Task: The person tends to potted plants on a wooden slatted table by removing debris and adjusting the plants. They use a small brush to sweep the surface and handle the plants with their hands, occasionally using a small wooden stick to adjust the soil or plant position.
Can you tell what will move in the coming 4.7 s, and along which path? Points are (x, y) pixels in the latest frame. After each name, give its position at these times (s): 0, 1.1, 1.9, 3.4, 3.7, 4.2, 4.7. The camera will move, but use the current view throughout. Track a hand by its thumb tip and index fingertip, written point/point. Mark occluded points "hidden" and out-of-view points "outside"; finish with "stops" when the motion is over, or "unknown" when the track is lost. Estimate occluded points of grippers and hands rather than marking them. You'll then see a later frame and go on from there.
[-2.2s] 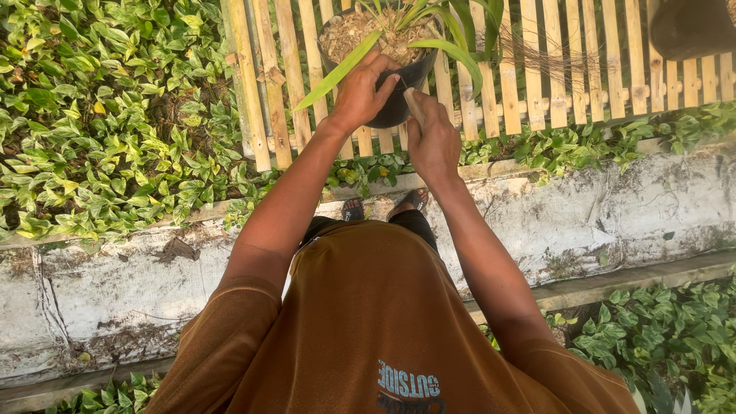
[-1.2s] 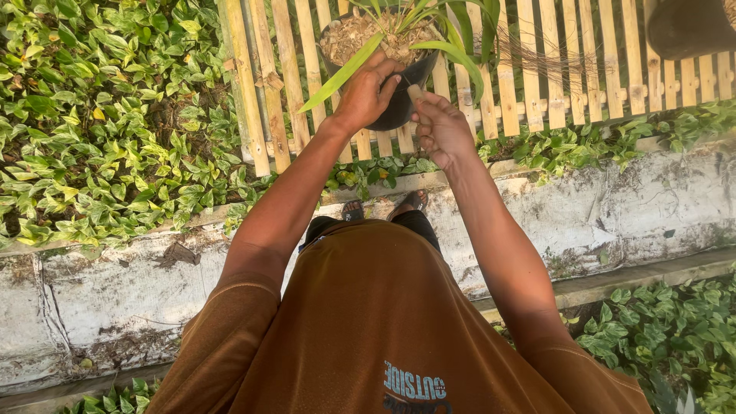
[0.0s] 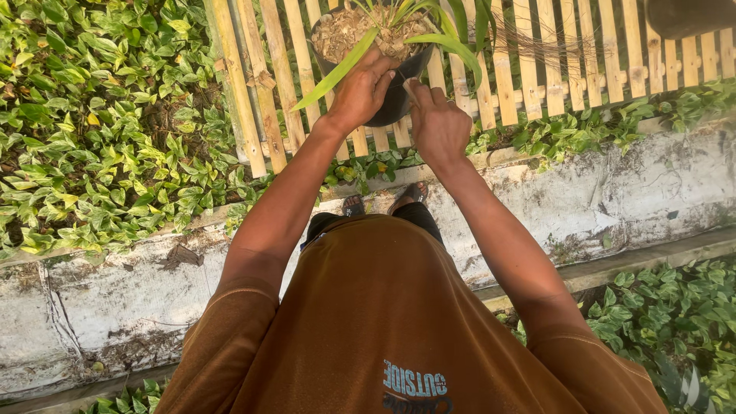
small wooden-handled tool: (409, 89) (417, 114) (412, 108) (408, 153) (445, 167) (441, 141) (439, 64)
left hand: (390, 74)/(396, 64) (400, 98)/(408, 89) (396, 96)/(401, 87) (391, 94)/(392, 91) (389, 101)/(397, 90) (384, 162)/(389, 142) (309, 146)/(310, 125)
right hand: (413, 107)/(417, 86) (417, 119)/(416, 113) (411, 122)/(420, 104) (421, 153)/(415, 144) (444, 174)/(439, 165) (422, 141)/(424, 144) (423, 77)/(424, 81)

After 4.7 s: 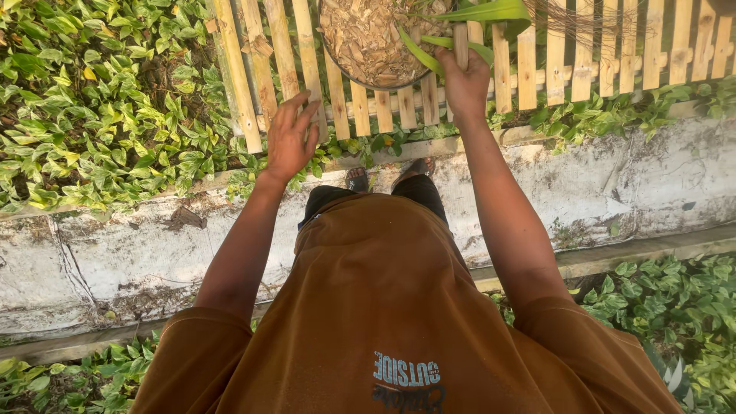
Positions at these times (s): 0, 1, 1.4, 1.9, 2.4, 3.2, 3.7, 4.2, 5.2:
black pot with long-leaved plant: (385, 30) (415, 44) (418, 42) (425, 28) (414, 20) stops
small wooden-handled tool: (461, 44) (500, 126) (455, 147) (438, 115) (424, 100) (420, 81) stops
left hand: (315, 126)/(317, 104) (436, 122)/(449, 106) (390, 97)/(390, 93) (417, 75)/(417, 74) (401, 59)/(409, 44) (404, 48)/(409, 37) (410, 48)/(409, 39) stops
right hand: (442, 58)/(443, 62) (489, 128)/(483, 129) (447, 153)/(440, 158) (431, 127)/(435, 114) (419, 109)/(430, 90) (415, 98)/(429, 78) (416, 97)/(430, 75) (417, 97)/(431, 73) (421, 99)/(437, 72)

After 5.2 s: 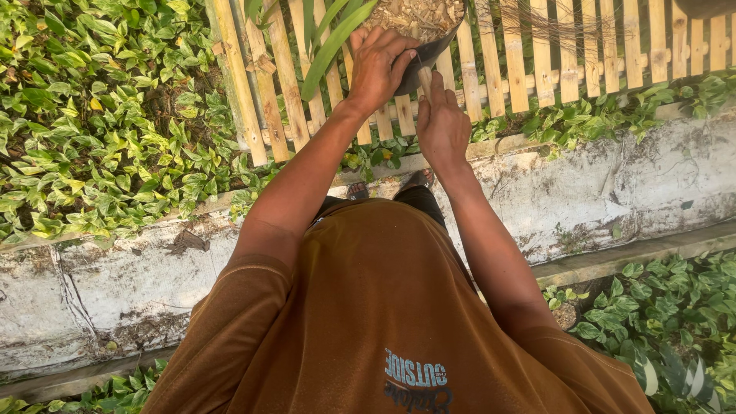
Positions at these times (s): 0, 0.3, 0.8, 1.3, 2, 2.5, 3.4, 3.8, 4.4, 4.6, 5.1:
black pot with long-leaved plant: (411, 24) (409, 24) (410, 25) (408, 23) (410, 46) (408, 50) (401, 39) (406, 40) stops
small wooden-handled tool: (424, 79) (424, 73) (426, 74) (425, 77) (420, 110) (422, 114) (423, 113) (423, 116) (421, 118) (423, 120) (427, 129)
left hand: (412, 52)/(415, 46) (412, 50)/(416, 44) (411, 51)/(417, 46) (413, 64)/(419, 58) (411, 101)/(409, 98) (412, 100)/(412, 98) stops
right hand: (425, 101)/(438, 74) (422, 87)/(421, 78) (425, 84)/(426, 76) (430, 87)/(427, 77) (422, 122)/(430, 99) (425, 124)/(430, 98) (431, 118)/(425, 99) (431, 121)/(428, 101) (430, 125)/(425, 110) (429, 127)/(428, 106) (436, 134)/(430, 118)

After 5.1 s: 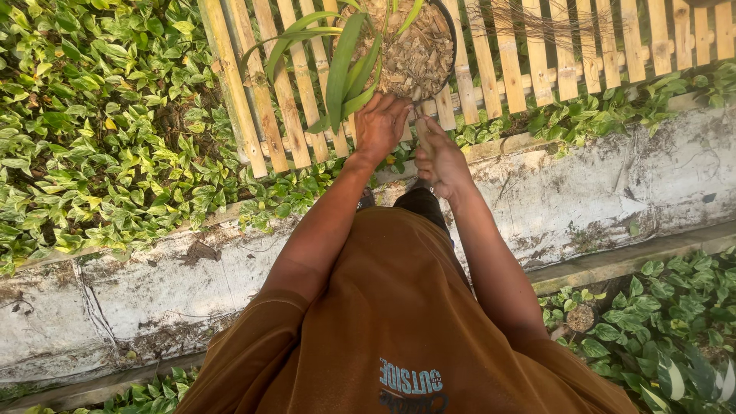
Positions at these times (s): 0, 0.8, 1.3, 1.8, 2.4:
small wooden-handled tool: (422, 130) (446, 90) (473, 49) (483, 13) (525, 42)
left hand: (407, 105)/(410, 99) (361, 131)/(367, 120) (361, 110)/(362, 92) (392, 114)/(397, 103) (390, 98)/(389, 93)
right hand: (431, 135)/(425, 119) (425, 95)/(428, 100) (458, 62)/(460, 65) (465, 28)/(467, 29) (519, 54)/(506, 59)

